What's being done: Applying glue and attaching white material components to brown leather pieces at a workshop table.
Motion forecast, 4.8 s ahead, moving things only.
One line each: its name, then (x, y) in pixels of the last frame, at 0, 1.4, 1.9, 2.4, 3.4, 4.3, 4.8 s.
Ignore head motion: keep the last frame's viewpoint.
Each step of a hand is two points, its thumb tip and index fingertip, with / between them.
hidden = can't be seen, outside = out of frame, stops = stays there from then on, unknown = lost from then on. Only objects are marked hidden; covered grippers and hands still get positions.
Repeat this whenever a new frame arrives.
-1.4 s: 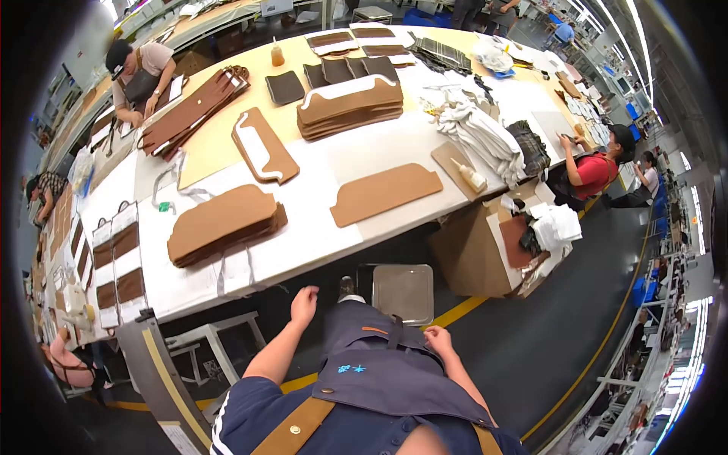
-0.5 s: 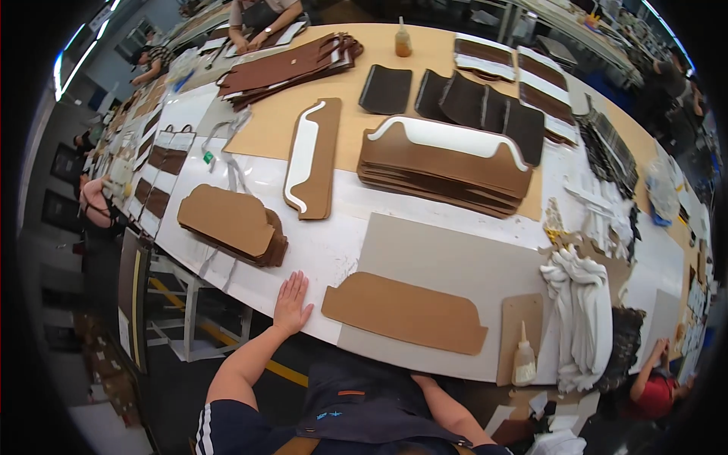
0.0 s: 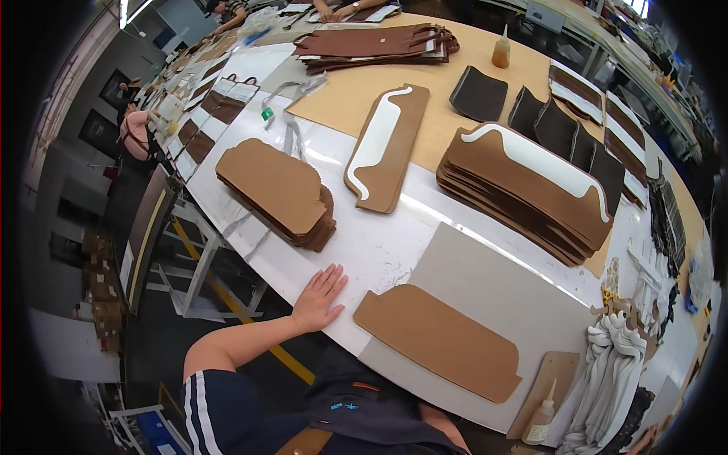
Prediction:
clear glue bottle with label: (540, 419) (540, 419) (545, 408) (558, 428) (548, 405) (536, 398) (536, 402)
yellow cloth with brown spots: (609, 290) (609, 290) (609, 290) (609, 290) (609, 290) (602, 280) (558, 363)
left hand: (342, 306)/(345, 275) (335, 277)/(335, 256) (480, 378)/(500, 370) (484, 387)/(511, 378) (527, 400)/(540, 385) (589, 277)/(590, 273) (571, 332)/(568, 333)
right hand: (411, 343)/(412, 333) (514, 447)/(520, 438) (535, 422)/(553, 427) (555, 445)/(558, 426) (526, 417)/(547, 410) (519, 408)/(544, 411) (519, 414)/(544, 413)

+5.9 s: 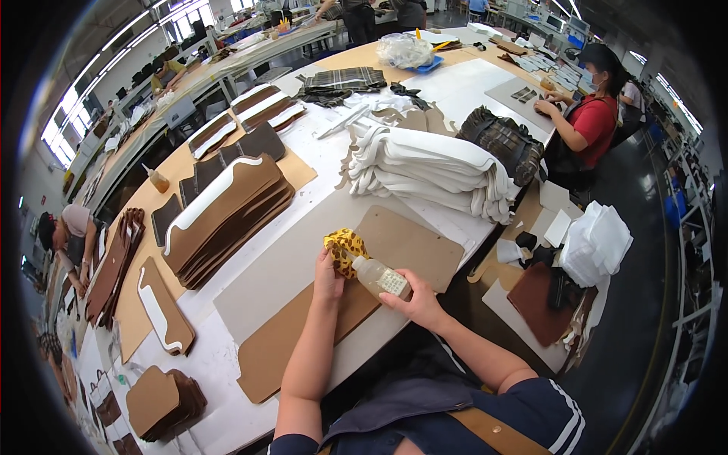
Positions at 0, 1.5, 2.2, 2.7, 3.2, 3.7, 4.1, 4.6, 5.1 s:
clear glue bottle with label: (380, 279) (403, 290) (400, 301) (403, 302) (402, 303) (410, 305) (408, 292) (422, 283) (420, 249)
yellow cloth with brown spots: (345, 250) (360, 257) (351, 273) (352, 287) (344, 288) (358, 288) (302, 266) (263, 247) (275, 272)
left hand: (333, 243)/(342, 234) (350, 241)/(360, 238) (342, 254)/(352, 249) (345, 262)/(354, 257) (329, 258)/(344, 254) (346, 265)/(352, 255) (289, 253)/(298, 245) (266, 226)/(277, 226) (273, 244)/(278, 240)
right hand: (383, 296)/(392, 273) (408, 311)/(415, 277) (411, 318)/(409, 289) (414, 321)/(421, 286) (410, 325)/(417, 287) (411, 323)/(419, 286) (423, 314)/(421, 280) (438, 302)/(435, 273) (428, 263)/(437, 234)

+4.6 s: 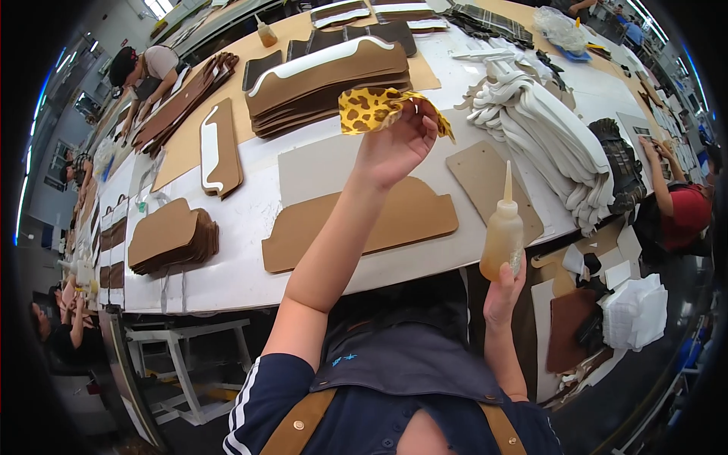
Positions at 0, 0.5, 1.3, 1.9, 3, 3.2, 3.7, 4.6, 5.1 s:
clear glue bottle with label: (503, 237) (512, 205) stops
yellow cloth with brown spots: (381, 110) (374, 145) (385, 137) (382, 139) stops
left hand: (388, 97)/(401, 101) (382, 120)/(390, 118) (382, 107)/(388, 107) (375, 111)/(381, 111) (373, 106)/(377, 109) unknown
right hand: (504, 264)/(512, 236) (508, 224)/(531, 202) (387, 243)/(393, 245) (382, 243)/(390, 242) (380, 254)/(376, 242) stops

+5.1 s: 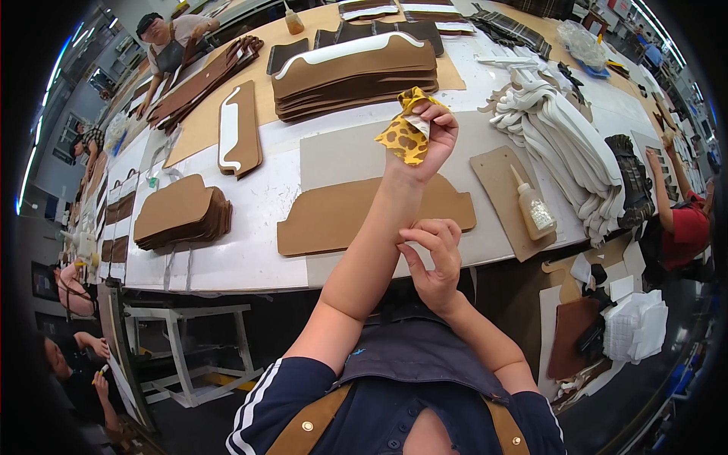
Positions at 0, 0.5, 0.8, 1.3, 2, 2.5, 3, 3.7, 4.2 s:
yellow cloth with brown spots: (407, 130) (407, 131) (405, 132) (377, 140) (379, 148) (428, 213) (388, 237) (461, 113) (461, 113)
left hand: (406, 102)/(410, 104) (404, 103)/(409, 105) (402, 104)/(406, 106) (371, 115)/(377, 114) (371, 124)/(375, 126) (401, 230)/(410, 223) (389, 240)/(389, 221) (415, 233)/(418, 209) (442, 245)/(437, 200)
right hand: (400, 245)/(403, 233) (401, 248)/(399, 236) (409, 247)/(406, 230) (429, 235)/(432, 197) (393, 254)/(382, 245) (422, 223)/(421, 204) (387, 237)/(382, 226) (549, 213)/(568, 196) (527, 237)/(560, 224)

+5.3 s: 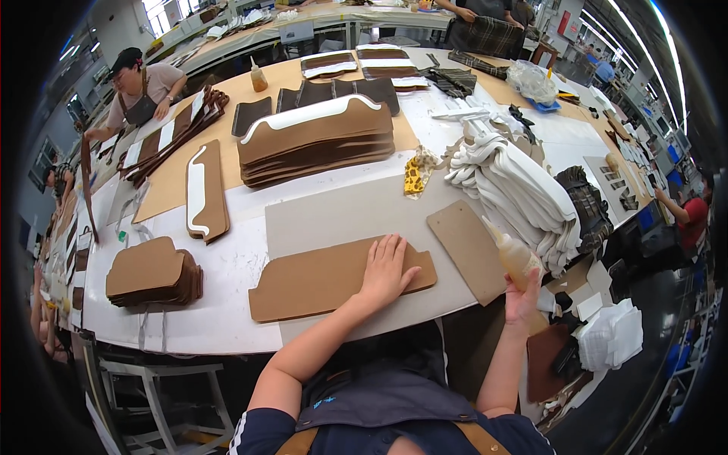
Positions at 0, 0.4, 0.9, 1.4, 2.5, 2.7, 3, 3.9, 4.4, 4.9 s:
clear glue bottle with label: (515, 258) (510, 261) (501, 257) (486, 266) (464, 273) (463, 273) (459, 274) (446, 279) (432, 275) (421, 267)
right hand: (539, 269)/(530, 254) (535, 269)/(527, 256) (526, 267)/(519, 254) (518, 269)/(520, 253) (481, 280)/(503, 260) (479, 281)/(502, 261) (474, 283)/(497, 261) (458, 291)/(482, 269) (444, 288)/(467, 266) (435, 278)/(456, 257)

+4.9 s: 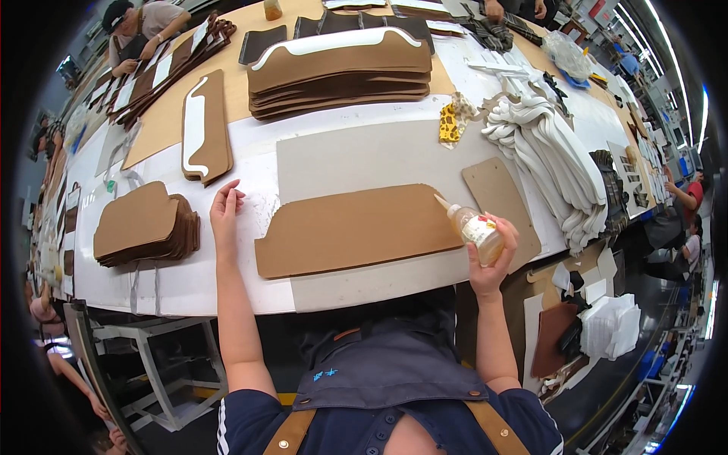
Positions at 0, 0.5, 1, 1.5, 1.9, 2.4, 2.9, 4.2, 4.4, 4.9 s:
clear glue bottle with label: (474, 231) (468, 223) (455, 219) (429, 221) (404, 221) (374, 222) (348, 223) (319, 233) (316, 239) (298, 255)
left hand: (233, 189)/(239, 181) (234, 189)/(240, 180) (236, 189)/(242, 181) (237, 188)/(244, 181) (241, 188)/(247, 180) stops
right hand: (470, 240)/(498, 221) (464, 232)/(491, 212) (452, 229)/(479, 208) (425, 232)/(453, 209) (399, 233)/(425, 208) (373, 234)/(393, 208) (347, 235)/(363, 206) (324, 246)/(327, 211) (322, 253)/(325, 219) (303, 274)/(307, 238)

